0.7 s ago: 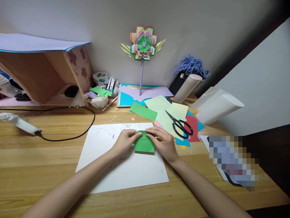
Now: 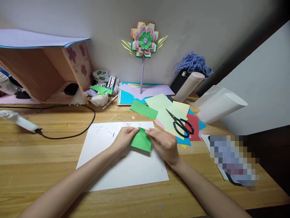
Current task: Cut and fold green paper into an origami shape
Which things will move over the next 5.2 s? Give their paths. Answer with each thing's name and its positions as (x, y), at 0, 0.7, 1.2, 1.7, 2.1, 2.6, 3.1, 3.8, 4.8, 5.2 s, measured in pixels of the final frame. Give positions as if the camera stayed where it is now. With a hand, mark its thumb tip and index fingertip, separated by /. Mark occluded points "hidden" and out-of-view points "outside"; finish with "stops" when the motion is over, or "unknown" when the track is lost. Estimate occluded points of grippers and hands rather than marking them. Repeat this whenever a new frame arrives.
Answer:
left hand: (141, 128)/(142, 136) (141, 127)/(142, 132) (138, 126)/(139, 133) (138, 129)/(138, 137) (138, 129)/(138, 135) (139, 126)/(138, 134) (138, 125)/(136, 132) (139, 126)/(139, 131) (140, 129)/(139, 132) (141, 132)/(139, 135)
right hand: (151, 136)/(145, 134) (144, 129)/(144, 127) (141, 128)/(140, 128) (142, 129)/(141, 130) (143, 131)/(139, 132) (142, 132)/(139, 132) (143, 131)/(139, 130) (143, 129)/(143, 129) (144, 135)/(142, 132) (144, 133)/(145, 132)

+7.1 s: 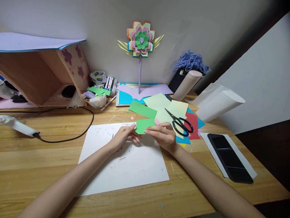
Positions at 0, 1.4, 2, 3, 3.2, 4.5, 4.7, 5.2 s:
folded green paper square: (145, 126) (139, 123) (139, 120) (138, 121) stops
left hand: (136, 125)/(141, 137) (141, 131)/(142, 136) stops
right hand: (152, 131)/(145, 133) (142, 132)/(141, 132) (144, 126)/(145, 121) (143, 127)/(143, 127) (141, 132)/(142, 127) (143, 127)/(144, 129) (142, 132)/(143, 127) (145, 127)/(145, 128)

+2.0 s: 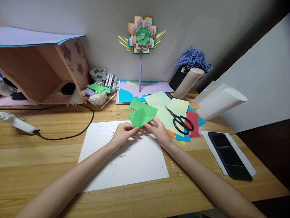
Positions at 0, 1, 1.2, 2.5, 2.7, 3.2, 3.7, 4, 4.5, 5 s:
folded green paper square: (140, 118) (138, 119) (139, 120) (138, 121) (139, 121) (138, 120) (140, 120) (142, 122) (144, 132) (141, 137)
left hand: (141, 128)/(141, 130) (142, 128)/(141, 132) (142, 128)/(141, 132) (142, 129)/(140, 132) (143, 129)/(141, 132) (142, 128)/(140, 132) (141, 128)/(139, 131) (137, 124)/(134, 128) (139, 125)/(140, 129) (139, 127)/(140, 129)
right hand: (145, 124)/(145, 119) (144, 125)/(144, 125) (142, 129)/(142, 125) (144, 125)/(144, 127) (142, 130)/(143, 125) (146, 125)/(146, 126) (145, 126)/(143, 122) (147, 124)/(143, 122) (146, 125)/(145, 122) (144, 128)/(141, 126)

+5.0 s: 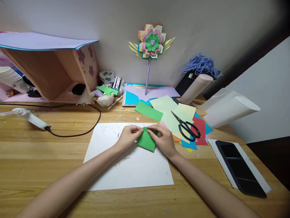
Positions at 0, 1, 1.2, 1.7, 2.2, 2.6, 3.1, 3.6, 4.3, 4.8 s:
folded green paper square: (147, 140) (145, 145) (145, 146) (145, 145) (146, 145) (145, 149) (144, 148) (144, 149) (142, 146) (144, 143)
left hand: (145, 130)/(146, 132) (146, 133)/(143, 138) (146, 133)/(143, 138) (147, 131)/(143, 137) (146, 131)/(145, 136) (147, 135)/(146, 140) (148, 135)/(145, 140) (148, 136)/(144, 140) (148, 136)/(142, 138) (147, 132)/(143, 138)
right hand: (150, 131)/(147, 129) (149, 135)/(146, 135) (149, 135)/(146, 136) (149, 135)/(146, 134) (149, 132)/(148, 133) (149, 141)/(150, 140) (150, 143)/(150, 142) (148, 145)/(150, 142) (148, 142)/(150, 142) (149, 138)/(152, 142)

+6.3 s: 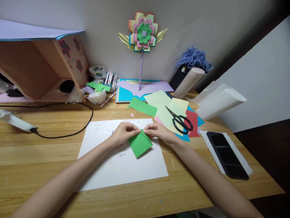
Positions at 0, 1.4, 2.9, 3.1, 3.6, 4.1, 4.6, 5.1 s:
folded green paper square: (140, 144) (139, 144) (140, 120) (140, 119) (141, 121) (140, 122) (140, 122) (140, 119)
left hand: (141, 131)/(140, 134) (143, 131)/(139, 134) (139, 124)/(139, 130) (142, 127)/(141, 133) (141, 129)/(141, 135) (143, 130)/(142, 137) (144, 132)/(143, 137) (143, 129)/(143, 132)
right hand: (144, 132)/(144, 134) (142, 136)/(144, 136) (150, 128)/(145, 127) (145, 132)/(141, 131) (146, 134)/(141, 134) (142, 132)/(142, 133) (143, 131)/(143, 132) (146, 122)/(149, 119)

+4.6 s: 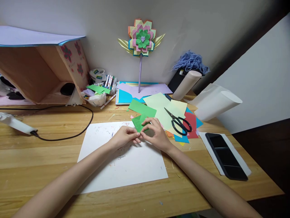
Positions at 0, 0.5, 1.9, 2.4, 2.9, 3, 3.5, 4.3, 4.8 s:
left hand: (143, 134)/(142, 139) (142, 130)/(142, 134) (142, 131)/(141, 134) (141, 131)/(141, 134) (141, 130)/(140, 134) (141, 130)/(140, 133) (142, 131)/(141, 134) (143, 133)/(139, 137) (141, 128)/(140, 132)
right hand: (142, 132)/(143, 133) (146, 124)/(148, 121) (142, 129)/(144, 125) (143, 130)/(145, 127) (147, 127)/(145, 125) (147, 126)/(144, 125) (143, 129)/(142, 126) (142, 131)/(140, 126) (145, 127)/(145, 121)

